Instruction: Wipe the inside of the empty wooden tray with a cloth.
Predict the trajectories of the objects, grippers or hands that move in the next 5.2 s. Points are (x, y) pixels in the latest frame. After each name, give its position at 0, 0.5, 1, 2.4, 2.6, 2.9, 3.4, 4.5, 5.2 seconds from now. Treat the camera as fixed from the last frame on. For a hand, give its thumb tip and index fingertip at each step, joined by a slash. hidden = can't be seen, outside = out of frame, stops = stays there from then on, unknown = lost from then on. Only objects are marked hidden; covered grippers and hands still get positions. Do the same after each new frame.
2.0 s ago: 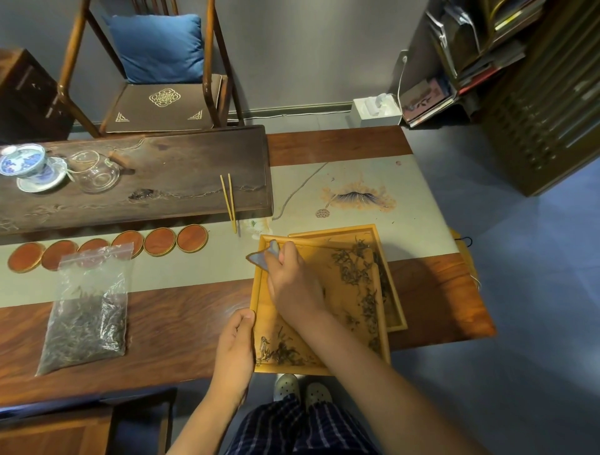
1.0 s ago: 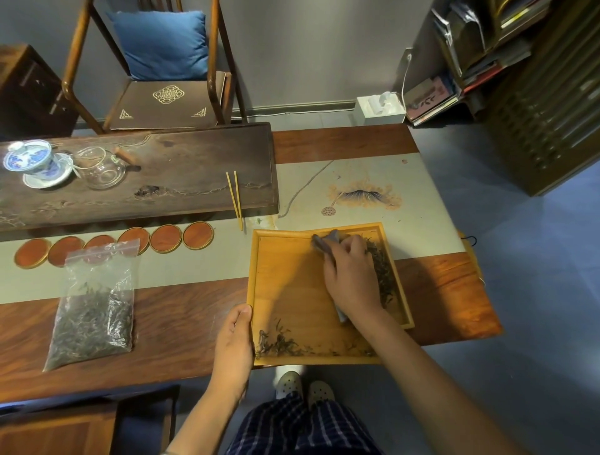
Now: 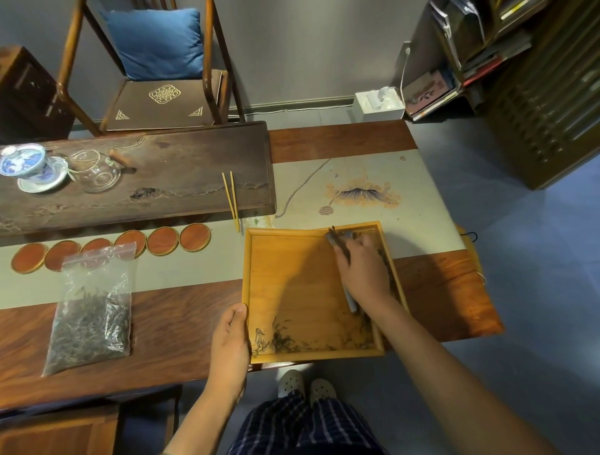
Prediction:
square wooden tray: (310, 295) (320, 287) (322, 293) (319, 288) (322, 287) (323, 287) (317, 294) (301, 293) (309, 291)
folded grey-blue cloth: (338, 253) (287, 303) (276, 332) (308, 330) (285, 320) (301, 318) (318, 330) (348, 295) (305, 339)
left hand: (241, 305)/(260, 308) (253, 298)/(270, 295) (255, 298)/(272, 300) (253, 296)/(268, 299) (255, 295)/(271, 299) (255, 295)/(270, 299) (249, 303)/(266, 305) (233, 302)/(249, 302) (238, 297)/(254, 299)
right hand: (338, 243)/(340, 242) (274, 304)/(269, 293) (275, 328)/(259, 320) (310, 325)/(292, 329) (295, 319)/(277, 320) (285, 328)/(270, 332) (324, 326)/(306, 329) (354, 296)/(339, 288) (314, 337)/(293, 331)

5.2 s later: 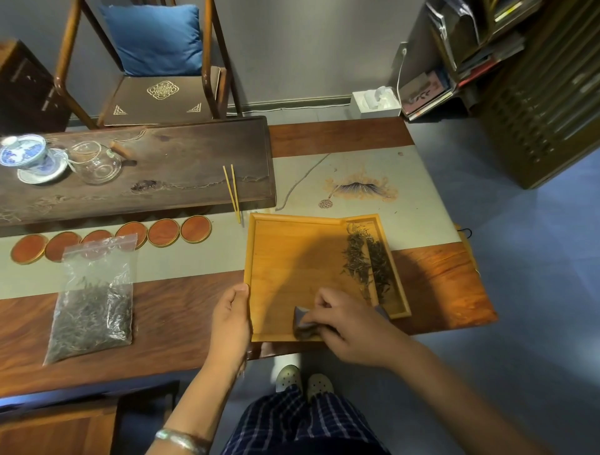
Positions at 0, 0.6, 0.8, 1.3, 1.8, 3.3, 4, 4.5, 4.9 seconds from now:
square wooden tray: (310, 279) (302, 282) (302, 286) (303, 290) (301, 297) (309, 311) (310, 300) (310, 300) (320, 306)
folded grey-blue cloth: (307, 323) (361, 321) (361, 310) (359, 283) (361, 343) (335, 302) (305, 308) (341, 287) (361, 256)
left hand: (241, 284)/(257, 286) (234, 289)/(248, 289) (237, 291)/(250, 291) (235, 296)/(251, 298) (238, 294)/(253, 296) (240, 304)/(265, 311) (243, 301)/(263, 311) (243, 298)/(264, 306) (252, 303)/(271, 307)
right hand: (316, 321)/(296, 315) (366, 315)/(354, 318) (362, 308)/(355, 310) (362, 286)/(351, 284) (367, 339)/(361, 343) (344, 319)/(333, 299) (321, 327)/(305, 307) (347, 300)/(341, 285) (364, 262)/(364, 255)

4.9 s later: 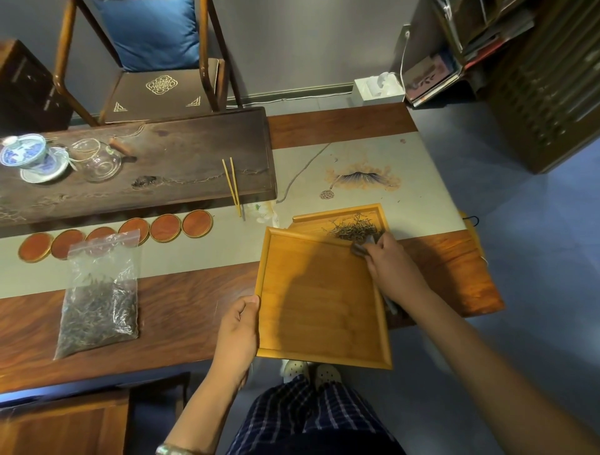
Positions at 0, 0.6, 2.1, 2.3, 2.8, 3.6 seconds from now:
square wooden tray: (321, 297) (317, 292) (305, 287) (305, 290) (303, 294) (307, 295)
folded grey-blue cloth: (363, 247) (324, 282) (342, 257) (353, 248) (366, 233) (350, 240)
left hand: (253, 296)/(272, 300) (251, 290)/(270, 301) (237, 292)/(254, 295) (239, 293)/(257, 298) (230, 299)/(252, 305) (240, 302)/(259, 309)
right hand: (366, 253)/(366, 245) (330, 295)/(323, 283) (345, 262)/(342, 253) (359, 253)/(357, 244) (369, 236)/(369, 227) (353, 248)/(352, 238)

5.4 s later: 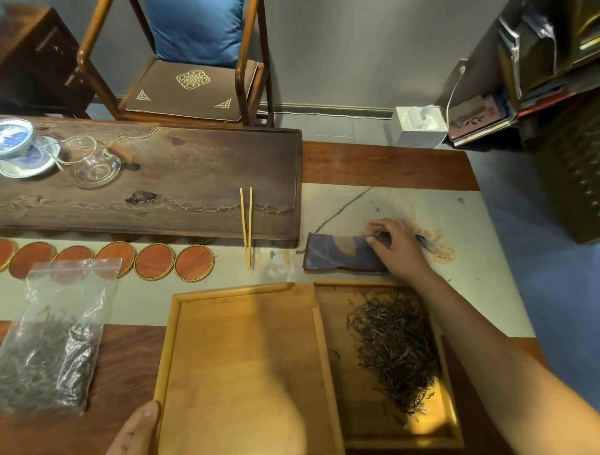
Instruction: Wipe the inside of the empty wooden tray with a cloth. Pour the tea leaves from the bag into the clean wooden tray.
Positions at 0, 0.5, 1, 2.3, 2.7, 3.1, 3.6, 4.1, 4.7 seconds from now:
clear plastic zip bag for tea leaves: (54, 338) (54, 338) (54, 338) (54, 338) (54, 338) (65, 334) (89, 333) (24, 344) outside

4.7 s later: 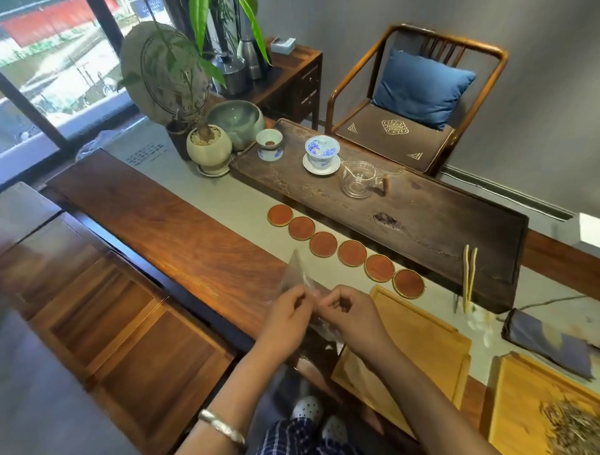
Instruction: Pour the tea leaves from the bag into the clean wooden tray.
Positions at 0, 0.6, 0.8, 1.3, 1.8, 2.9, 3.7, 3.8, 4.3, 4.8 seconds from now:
clear plastic zip bag for tea leaves: (305, 300) (315, 315) (316, 315) (316, 309) (319, 306) (340, 297) (410, 356) (403, 375) (394, 393) (406, 388)
left hand: (314, 293)/(320, 307) (309, 294)/(320, 309) (311, 293)/(323, 308) (284, 280)/(294, 299) (293, 282)/(292, 305) (314, 326)/(304, 260) (384, 393)/(377, 363) (388, 403)/(376, 374) (373, 398)/(363, 407) (391, 386)/(388, 409)
right hand: (312, 304)/(317, 311) (312, 291)/(310, 311) (320, 295)/(316, 313) (356, 288)/(355, 306) (345, 296)/(358, 322) (330, 321)/(331, 316) (411, 396)/(421, 376) (405, 415)/(417, 388) (415, 409)/(414, 397) (433, 396)/(415, 399)

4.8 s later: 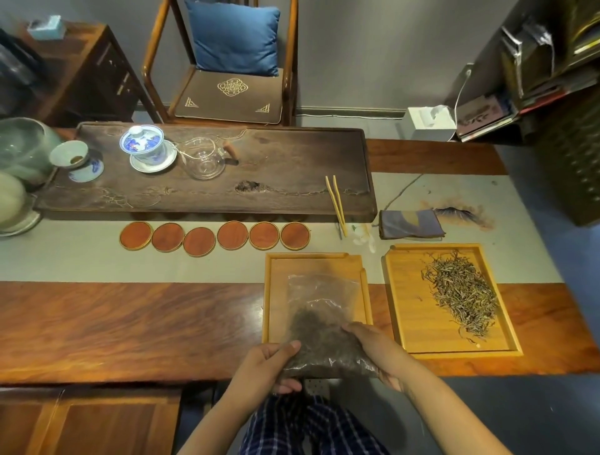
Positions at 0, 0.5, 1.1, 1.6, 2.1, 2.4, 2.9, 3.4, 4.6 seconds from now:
clear plastic zip bag for tea leaves: (324, 328) (321, 322) (321, 312) (327, 305) (331, 305) (337, 309) (346, 322) (343, 324) (158, 292)
left hand: (301, 343)/(308, 363) (296, 328)/(303, 339) (287, 326)/(287, 324) (285, 308)/(289, 306) (282, 296)/(285, 301) (284, 300)/(285, 305) (292, 311)/(290, 314) (281, 316)/(281, 322) (118, 346)/(109, 344)
right hand: (343, 323)/(333, 333) (355, 342)/(355, 327) (358, 331)/(355, 311) (374, 310)/(366, 291) (386, 301)/(373, 287) (396, 311)/(382, 292) (412, 326)/(395, 304) (419, 305)/(400, 313) (194, 325)/(185, 319)

